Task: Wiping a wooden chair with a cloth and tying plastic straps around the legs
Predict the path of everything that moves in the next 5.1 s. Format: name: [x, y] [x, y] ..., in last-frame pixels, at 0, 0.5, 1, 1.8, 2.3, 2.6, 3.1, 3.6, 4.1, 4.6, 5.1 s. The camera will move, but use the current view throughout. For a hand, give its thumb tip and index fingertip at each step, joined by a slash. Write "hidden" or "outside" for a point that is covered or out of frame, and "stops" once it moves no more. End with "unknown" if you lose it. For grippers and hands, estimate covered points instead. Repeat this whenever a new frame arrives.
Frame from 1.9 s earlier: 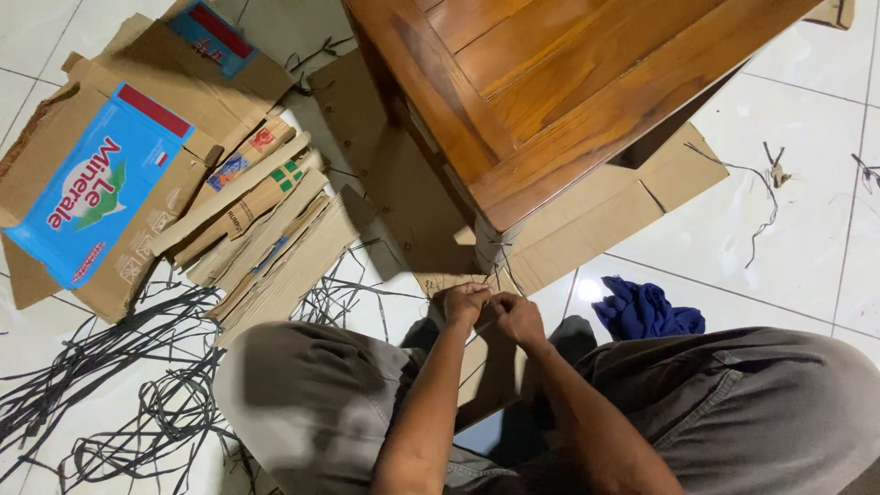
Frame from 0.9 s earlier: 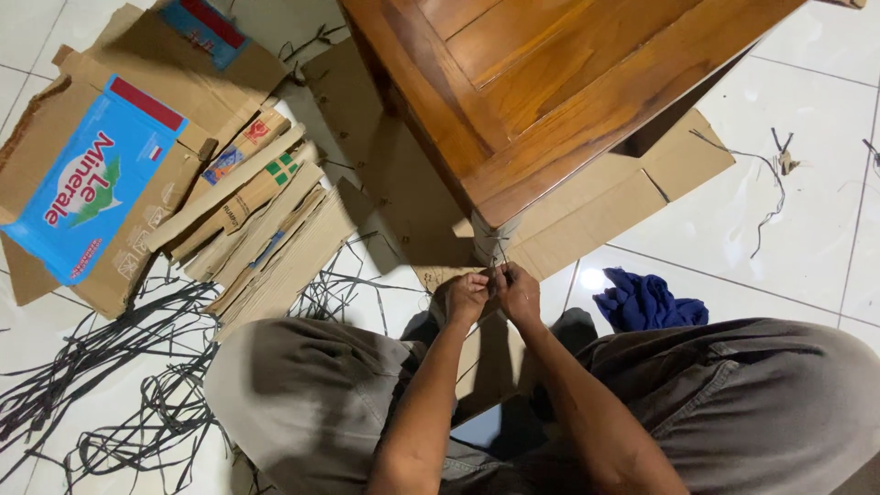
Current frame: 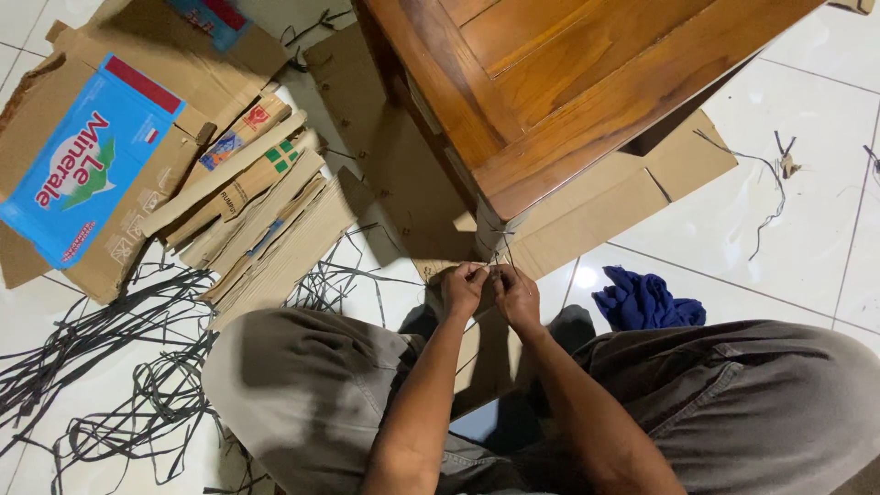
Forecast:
left hand: [488, 268]/[485, 270] [474, 260]/[481, 262] [492, 270]/[489, 266] [492, 277]/[490, 269] [475, 271]/[474, 265] [467, 268]/[468, 268] [464, 266]/[466, 269] [483, 279]/[489, 279] [489, 275]/[487, 270] [487, 267]/[482, 264] [486, 263]/[484, 267]
right hand: [495, 280]/[491, 274] [495, 273]/[498, 274] [499, 275]/[499, 272] [499, 277]/[496, 273] [509, 273]/[512, 273] [515, 272]/[517, 270] [513, 283]/[517, 273] [503, 276]/[496, 268] [496, 274]/[494, 269] stops

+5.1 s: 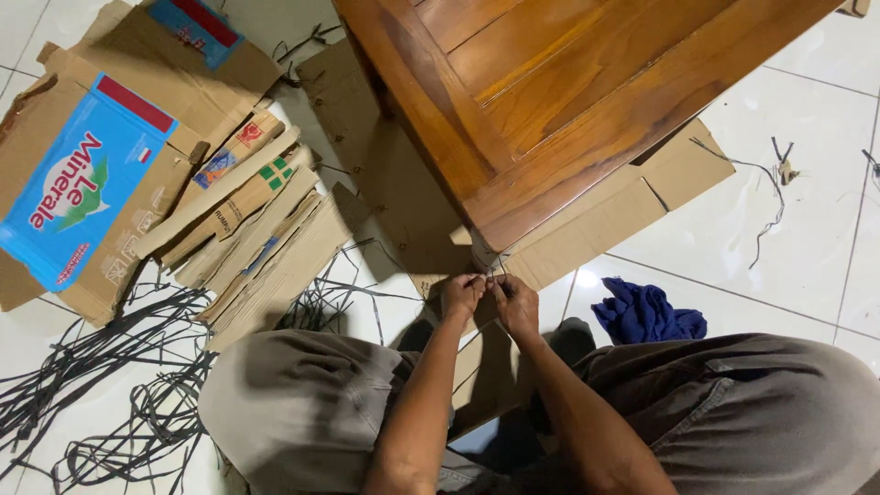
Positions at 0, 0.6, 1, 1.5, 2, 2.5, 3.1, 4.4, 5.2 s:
left hand: [484, 277]/[481, 280] [487, 286]/[484, 278] [479, 288]/[483, 279] [478, 290]/[485, 286] [465, 277]/[467, 274] [476, 277]/[475, 282] [480, 274]/[476, 277] [480, 282]/[485, 278] [482, 282]/[484, 278]

